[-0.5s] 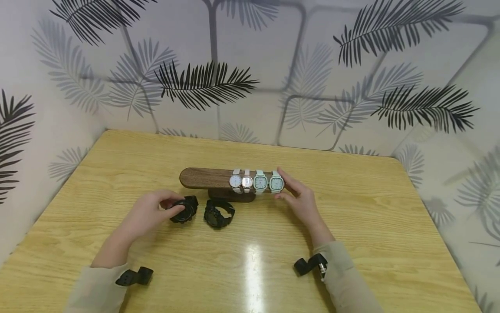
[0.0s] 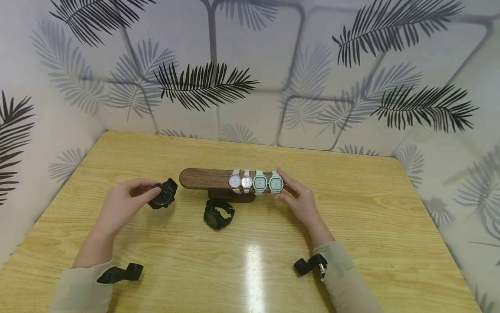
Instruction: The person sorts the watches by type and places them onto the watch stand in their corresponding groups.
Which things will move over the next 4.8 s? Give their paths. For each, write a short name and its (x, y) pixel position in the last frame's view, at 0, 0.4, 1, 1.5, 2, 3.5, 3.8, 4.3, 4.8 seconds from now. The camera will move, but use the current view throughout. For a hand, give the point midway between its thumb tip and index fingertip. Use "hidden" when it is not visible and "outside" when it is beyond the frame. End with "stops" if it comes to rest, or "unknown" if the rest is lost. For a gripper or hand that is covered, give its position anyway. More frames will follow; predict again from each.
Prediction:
black watch with round dark blue face: (163, 195) (167, 184) (177, 179) (187, 178) (195, 177) (217, 177) stops
left hand: (169, 183) (170, 175) (179, 170) (189, 178) (197, 177) (215, 178) (217, 193) (220, 204) (219, 208)

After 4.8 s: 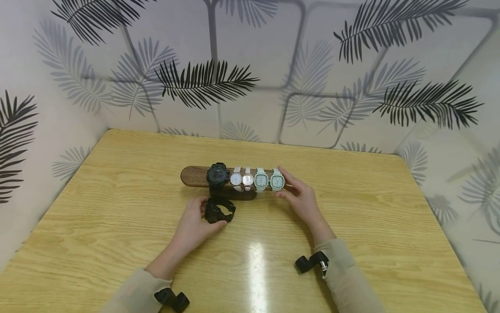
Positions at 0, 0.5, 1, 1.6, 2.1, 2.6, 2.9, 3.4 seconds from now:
black sports watch: (220, 210) (218, 209) (205, 209) (176, 199) (177, 180) (189, 176) (194, 176) (196, 175)
left hand: (221, 206) (220, 203) (211, 204) (188, 194) (189, 178) (199, 172) (206, 172) (197, 167)

